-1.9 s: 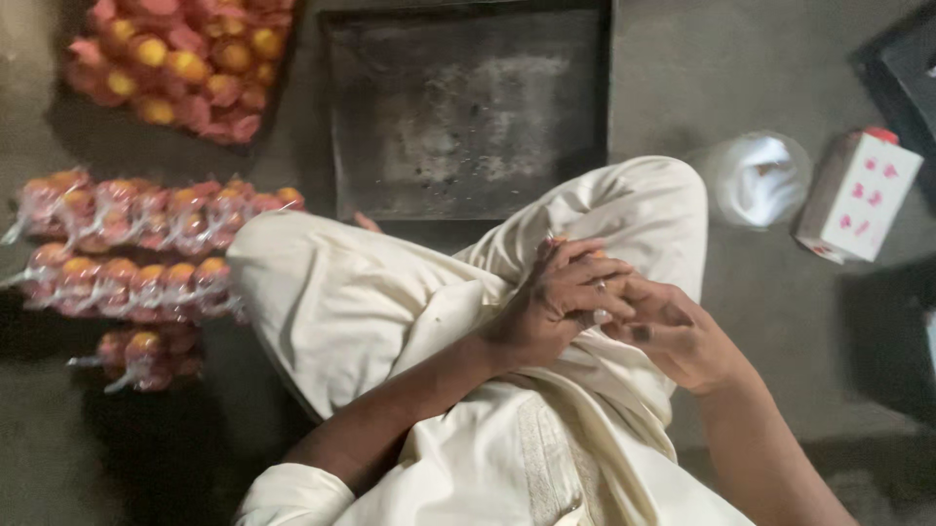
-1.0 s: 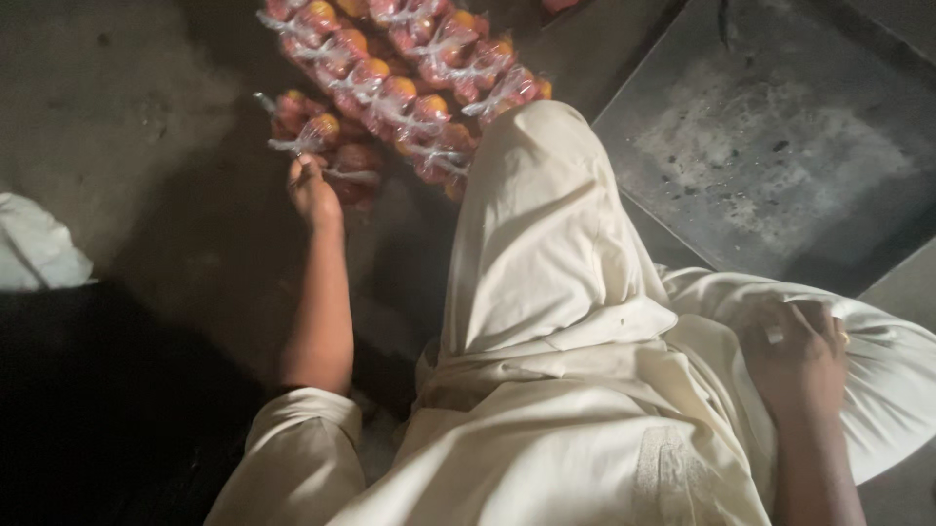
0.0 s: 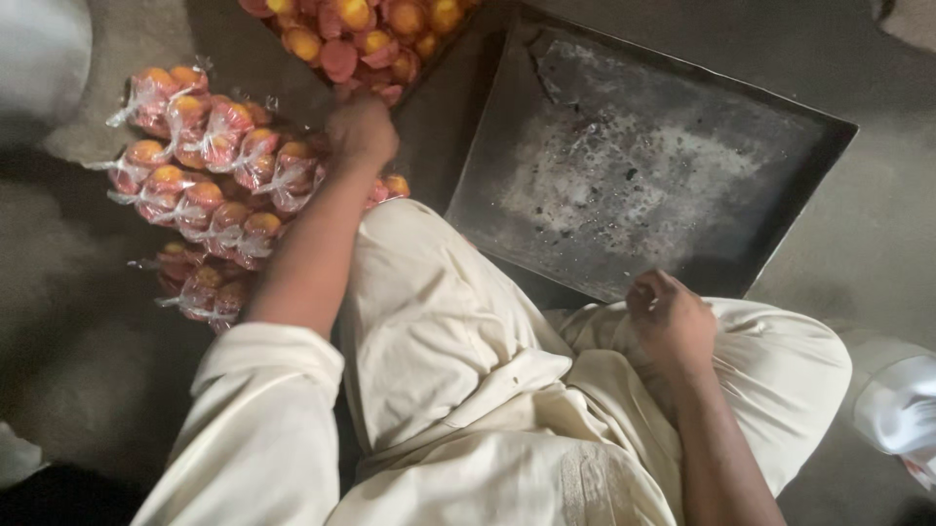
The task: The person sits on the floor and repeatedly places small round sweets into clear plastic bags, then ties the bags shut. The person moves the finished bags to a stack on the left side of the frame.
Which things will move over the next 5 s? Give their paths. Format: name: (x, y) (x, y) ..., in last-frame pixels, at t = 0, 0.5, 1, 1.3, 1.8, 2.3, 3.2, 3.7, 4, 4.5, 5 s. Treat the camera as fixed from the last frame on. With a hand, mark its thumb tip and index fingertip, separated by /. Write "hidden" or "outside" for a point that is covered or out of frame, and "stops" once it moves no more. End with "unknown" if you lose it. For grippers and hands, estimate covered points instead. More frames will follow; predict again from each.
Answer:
black tray full of small cakes: (363, 22) outside (558, 44) (610, 51) (562, 58) (594, 82) (608, 140) (627, 169) (621, 152) (623, 150) (648, 159)
clear plastic bag: hidden hidden hidden hidden hidden hidden hidden hidden hidden (927, 430) (606, 341)
left hand: (380, 120)/(377, 102) (514, 104)/(513, 75) (694, 159)/(673, 116) (641, 129)/(661, 102) (457, 124)/(440, 97) (528, 163)/(533, 161) (485, 140)/(472, 133) (495, 171)/(508, 157) (491, 173)/(489, 128) (496, 168)/(497, 122) (576, 346)/(579, 336)
right hand: (633, 294)/(637, 288) (621, 289)/(632, 279) (617, 287)/(625, 274) (620, 283)/(630, 273) (534, 196)/(546, 139) (676, 225)/(675, 190) (617, 297)/(630, 257) (632, 295)/(639, 293) (867, 393)/(905, 392) (908, 403)/(903, 432) (635, 367)/(627, 351)

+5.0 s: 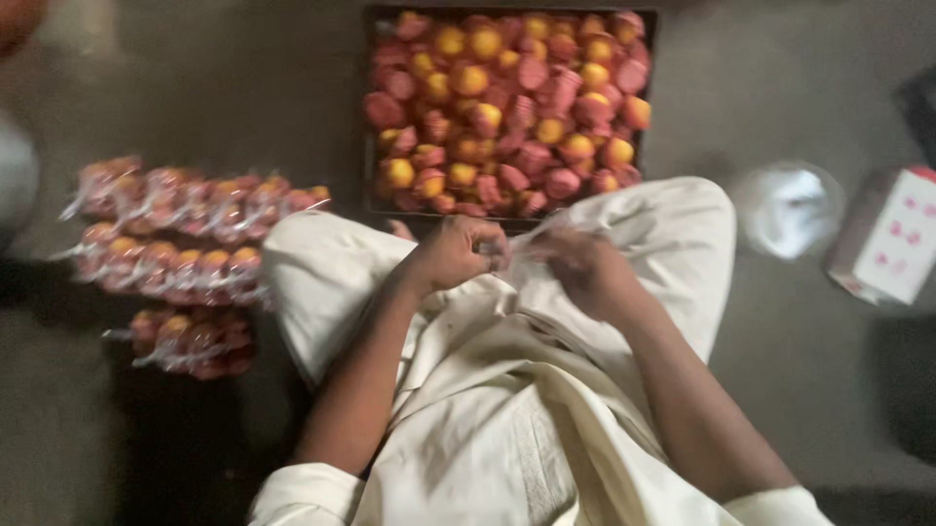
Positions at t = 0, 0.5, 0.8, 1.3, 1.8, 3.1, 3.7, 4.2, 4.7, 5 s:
clear plastic bag: (524, 251) (504, 218) (495, 223) (509, 243) (521, 237) (471, 51) (512, 133) (513, 166) (523, 167) (487, 221)
handful of cakes in red paper cups: hidden hidden hidden hidden hidden hidden (530, 194) (528, 225) (541, 226) (582, 220)
left hand: (504, 268)/(506, 262) (470, 189)/(465, 200) (467, 192)/(460, 206) (499, 247)/(477, 256) (501, 230)/(501, 202) (474, 121)/(461, 72) (504, 211)/(516, 179) (501, 237)/(509, 204) (494, 213)/(509, 194) (468, 222)/(478, 211)
right hand: (550, 260)/(540, 250) (558, 227)/(568, 204) (525, 255)/(548, 228) (524, 276)/(533, 272) (556, 237)/(549, 224) (509, 125)/(508, 81) (533, 207)/(567, 180) (534, 243)/(558, 210) (520, 261)/(567, 205) (555, 259)/(615, 193)

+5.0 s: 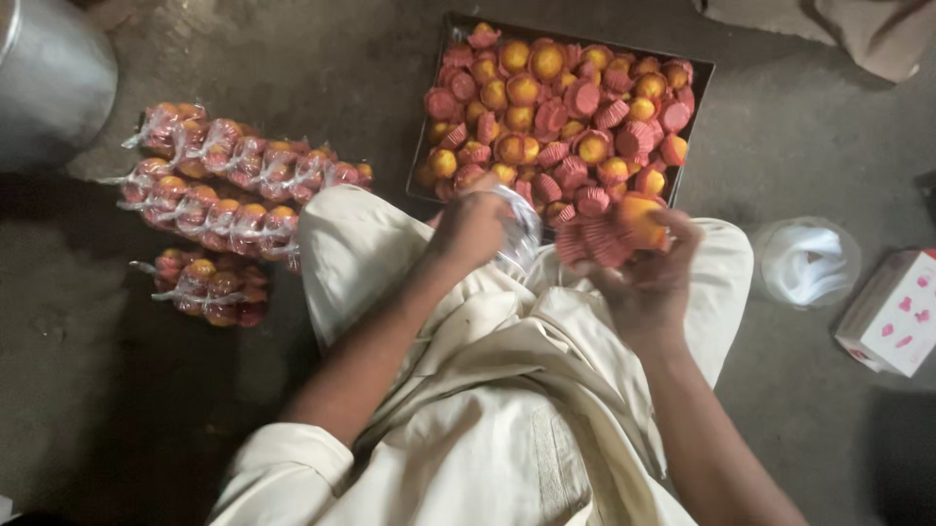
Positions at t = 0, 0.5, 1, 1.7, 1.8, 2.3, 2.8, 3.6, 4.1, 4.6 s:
clear plastic bag: (515, 226) (579, 268) (602, 208) (461, 111) (458, 111) (464, 121) (471, 121) (533, 179) (594, 233) (651, 282)
handful of cakes in red paper cups: (610, 234) (584, 271) (537, 212) (456, 110) (454, 110) (456, 119) (463, 118) (531, 181) (579, 240) (622, 293)
handful of cakes in red paper cups: hidden hidden hidden (644, 141) (667, 106) (650, 75) (645, 100) (583, 180) (631, 231) (671, 273)
left hand: (497, 223)/(508, 215) (576, 224)/(607, 204) (571, 229)/(604, 214) (434, 120)/(452, 86) (431, 118)/(448, 86) (434, 126)/(450, 96) (441, 127)/(456, 99) (524, 183)/(549, 149) (561, 208)/(606, 186) (752, 384)/(779, 377)
right hand: (577, 267)/(646, 214) (568, 238)/(568, 226) (559, 259)/(554, 249) (637, 155)/(659, 134) (662, 124)/(678, 98) (640, 104)/(661, 65) (629, 126)/(663, 81) (561, 219)/(595, 174) (568, 234)/(554, 215) (636, 323)/(632, 293)

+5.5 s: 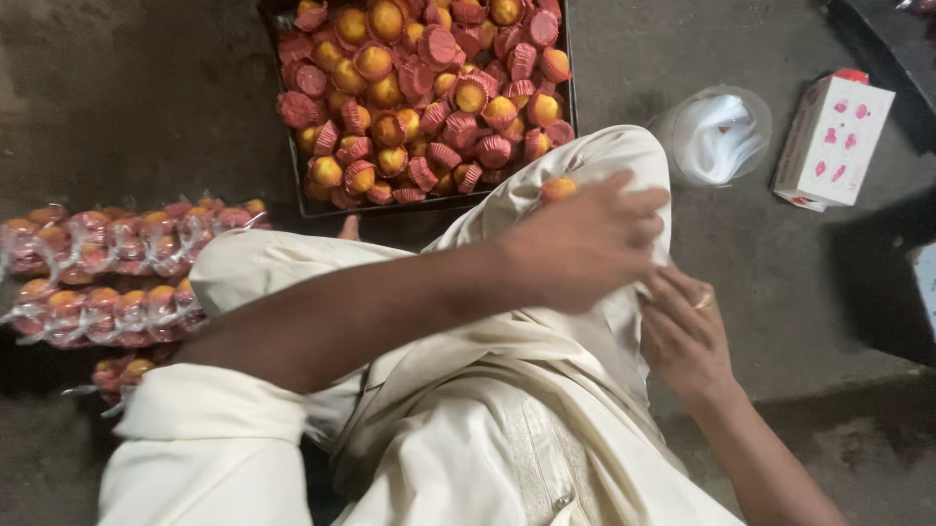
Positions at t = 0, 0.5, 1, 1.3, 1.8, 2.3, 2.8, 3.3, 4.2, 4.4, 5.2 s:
clear plastic bag: (567, 197) (515, 246) (498, 235) (564, 204) (594, 225) (577, 222) (415, 266) (205, 371) (194, 378) stops
left hand: (609, 278)/(623, 270) (491, 279)/(485, 266) (494, 278)/(510, 273) (583, 263)/(583, 234) (610, 273)/(629, 205) (598, 274)/(613, 235) (363, 259)/(378, 264) (140, 387)/(148, 381) (200, 315)/(150, 295) (241, 261)/(221, 238) (358, 220)/(327, 180)
right hand: (645, 313)/(637, 301) (540, 288)/(528, 254) (550, 283)/(542, 245) (576, 268)/(579, 220) (637, 230)/(647, 232) (604, 287)/(589, 255) (471, 269)/(465, 254) (476, 254)/(469, 238) (578, 170)/(576, 157) (693, 153)/(714, 134) (635, 146)/(641, 134)

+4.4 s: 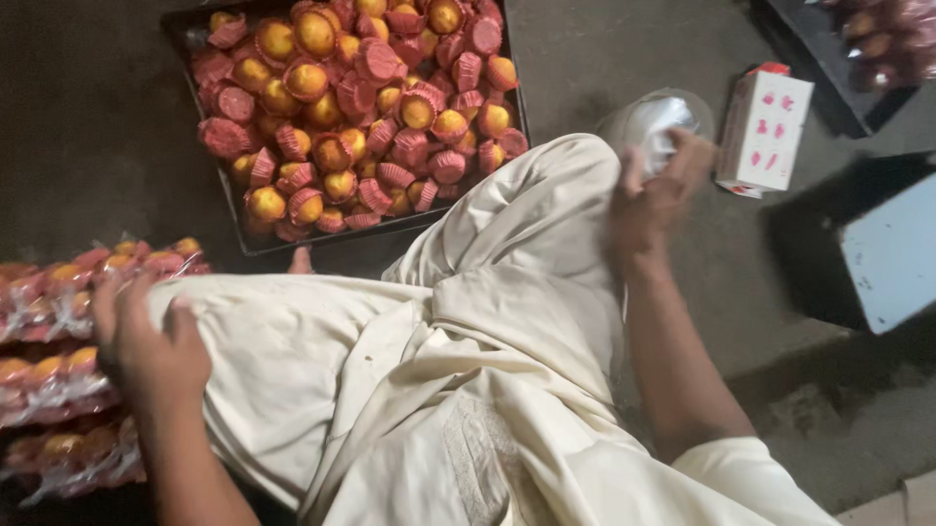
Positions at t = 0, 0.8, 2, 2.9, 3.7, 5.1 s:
clear plastic bag: hidden (595, 127) (387, 233) (313, 174) (171, 138) (304, 176)
left hand: (173, 313)/(145, 291) (302, 258)/(262, 220) (383, 252)/(372, 266) (290, 184)/(268, 166) (254, 180)/(229, 160) (350, 230)/(356, 194)
right hand: (632, 161)/(649, 142) (577, 163)/(583, 152) (419, 277)/(433, 279) (403, 219)/(389, 182) (304, 215)/(270, 168) (385, 243)/(402, 181)

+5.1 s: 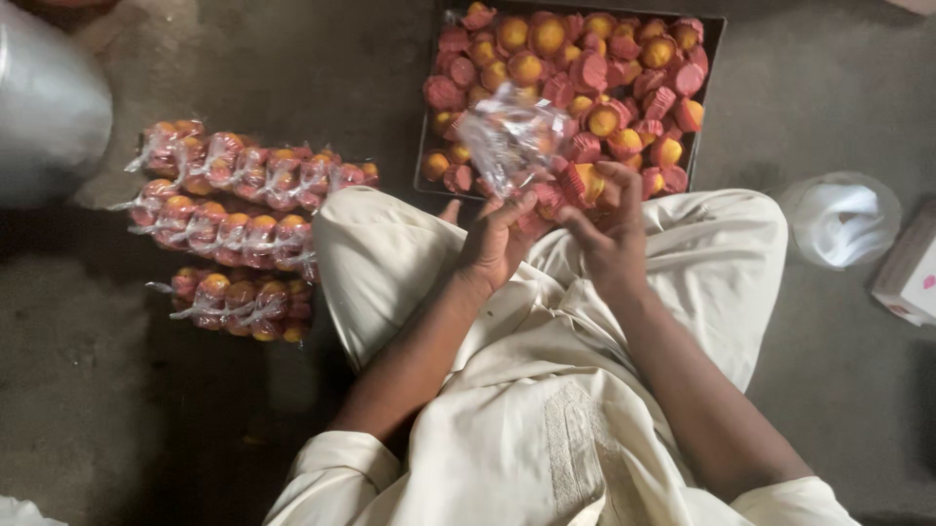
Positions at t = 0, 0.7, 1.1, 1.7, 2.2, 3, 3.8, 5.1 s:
clear plastic bag: (512, 139) (509, 150) (513, 214) (602, 212) (546, 196) (441, 93) (451, 107) (666, 297)
handful of cakes in red paper cups: (563, 193) (591, 199) (643, 196) (581, 196) (539, 197) (430, 93) (440, 108) (639, 310)
handful of cakes in red paper cups: hidden hidden hidden hidden hidden (599, 71) (587, 80) (682, 280)
left hand: (529, 195)/(542, 170) (538, 188)/(556, 183) (488, 214)/(517, 202) (593, 201)/(621, 194) (526, 171)/(555, 153) (404, 108)/(416, 69) (425, 116)/(437, 81) (818, 366)/(820, 364)
right hand: (559, 214)/(596, 167) (560, 224)/(623, 178) (613, 231)/(686, 173) (566, 228)/(551, 210) (582, 204)/(566, 185) (589, 94)/(605, 54) (560, 102)/(603, 60) (674, 332)/(668, 302)

